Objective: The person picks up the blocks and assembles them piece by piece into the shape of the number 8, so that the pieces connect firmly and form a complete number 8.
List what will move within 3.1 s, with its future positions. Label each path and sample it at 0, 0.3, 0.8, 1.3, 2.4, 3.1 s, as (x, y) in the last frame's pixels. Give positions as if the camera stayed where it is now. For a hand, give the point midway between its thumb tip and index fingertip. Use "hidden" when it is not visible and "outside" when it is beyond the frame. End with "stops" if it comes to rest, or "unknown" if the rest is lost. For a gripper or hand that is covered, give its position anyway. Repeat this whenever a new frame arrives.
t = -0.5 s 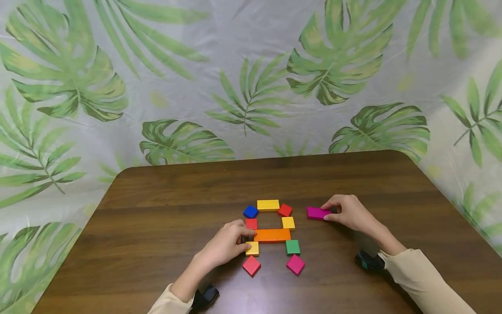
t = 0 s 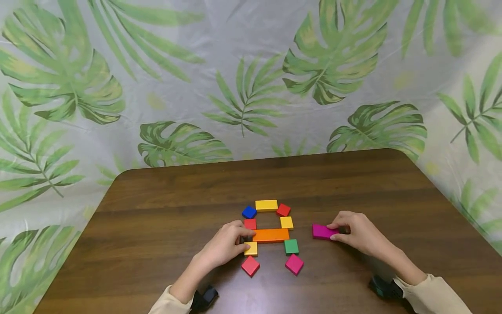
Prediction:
magenta rectangular block: (325, 232) (329, 244) (325, 269) (316, 289) (272, 276) (272, 270)
right hand: (331, 232) (334, 245) (332, 270) (320, 291) (277, 278) (277, 271)

